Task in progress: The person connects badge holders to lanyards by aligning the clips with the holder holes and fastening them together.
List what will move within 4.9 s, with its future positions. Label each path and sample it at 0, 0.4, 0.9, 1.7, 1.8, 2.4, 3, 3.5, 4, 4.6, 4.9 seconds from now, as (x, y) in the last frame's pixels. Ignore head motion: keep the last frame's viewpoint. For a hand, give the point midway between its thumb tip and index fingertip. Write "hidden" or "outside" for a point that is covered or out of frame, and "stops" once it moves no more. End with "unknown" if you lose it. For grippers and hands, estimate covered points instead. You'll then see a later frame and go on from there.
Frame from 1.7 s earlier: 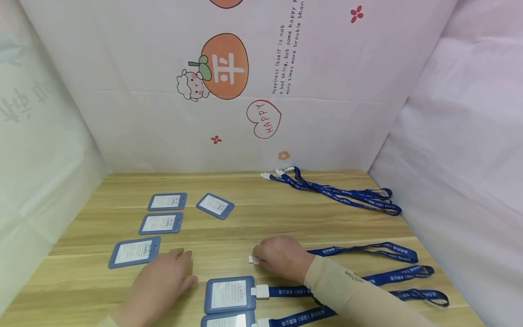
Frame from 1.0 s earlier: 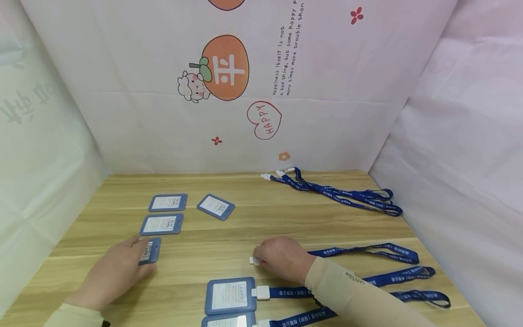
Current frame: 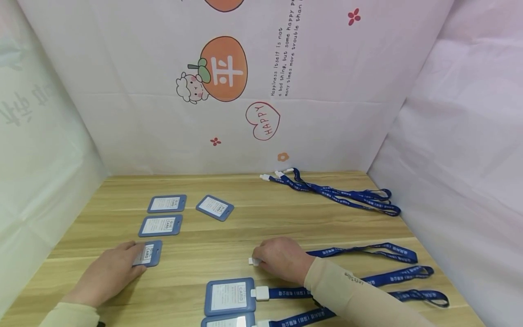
blue badge holder: (140, 254) (145, 257) (153, 259) (167, 260) (171, 260) (182, 262) (189, 263) (196, 263) (204, 262) (212, 262) (215, 262)
left hand: (150, 256) (155, 259) (163, 262) (178, 263) (181, 263) (192, 266) (199, 266) (204, 265) (210, 264) (216, 265) (219, 265)

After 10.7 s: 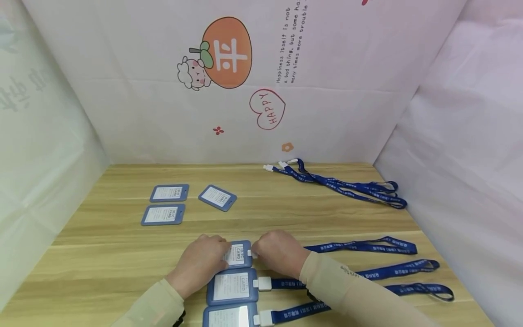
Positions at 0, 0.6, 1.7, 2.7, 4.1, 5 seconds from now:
blue lanyard with white clip: (338, 246) (340, 246) (343, 246) (345, 246) (346, 246) (324, 248)
right hand: (259, 254) (260, 252) (264, 254) (276, 255) (288, 247) (294, 216)

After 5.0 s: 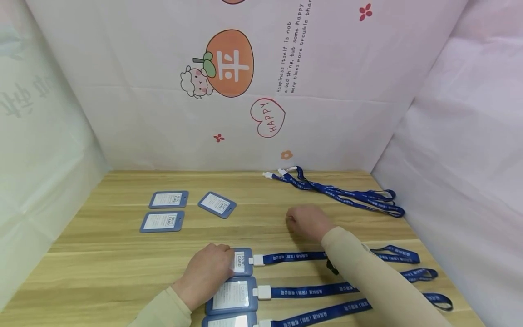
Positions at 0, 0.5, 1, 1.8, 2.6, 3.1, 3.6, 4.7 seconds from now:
blue lanyard with white clip: (337, 192) (337, 192) (337, 192) (337, 191) (337, 192) (334, 193) (330, 195) (328, 196)
right hand: (294, 223) (294, 204) (293, 193) (295, 182) (298, 189) (294, 188) (293, 193) (279, 200)

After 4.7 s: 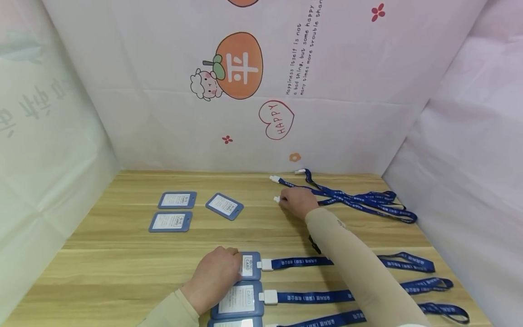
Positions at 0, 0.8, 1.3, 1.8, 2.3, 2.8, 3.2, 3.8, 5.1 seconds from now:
blue lanyard with white clip: (337, 200) (337, 204) (334, 206) (331, 209) (330, 211) (326, 215) (324, 218) (321, 221) (318, 225)
right hand: (286, 203) (284, 217) (283, 223) (282, 230) (282, 235) (281, 240) (279, 242) (278, 245) (274, 248)

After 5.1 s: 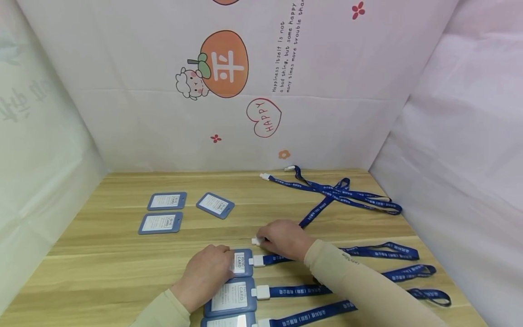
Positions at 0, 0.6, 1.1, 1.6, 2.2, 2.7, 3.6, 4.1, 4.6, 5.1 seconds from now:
blue badge holder: (215, 205) (215, 205) (215, 205) (215, 205) (215, 205) (215, 205) (217, 205) (216, 205) (219, 213) (220, 217)
left hand: (238, 268) (238, 268) (237, 268) (237, 268) (237, 268) (227, 242) (221, 204) (223, 208) (225, 215) (226, 220)

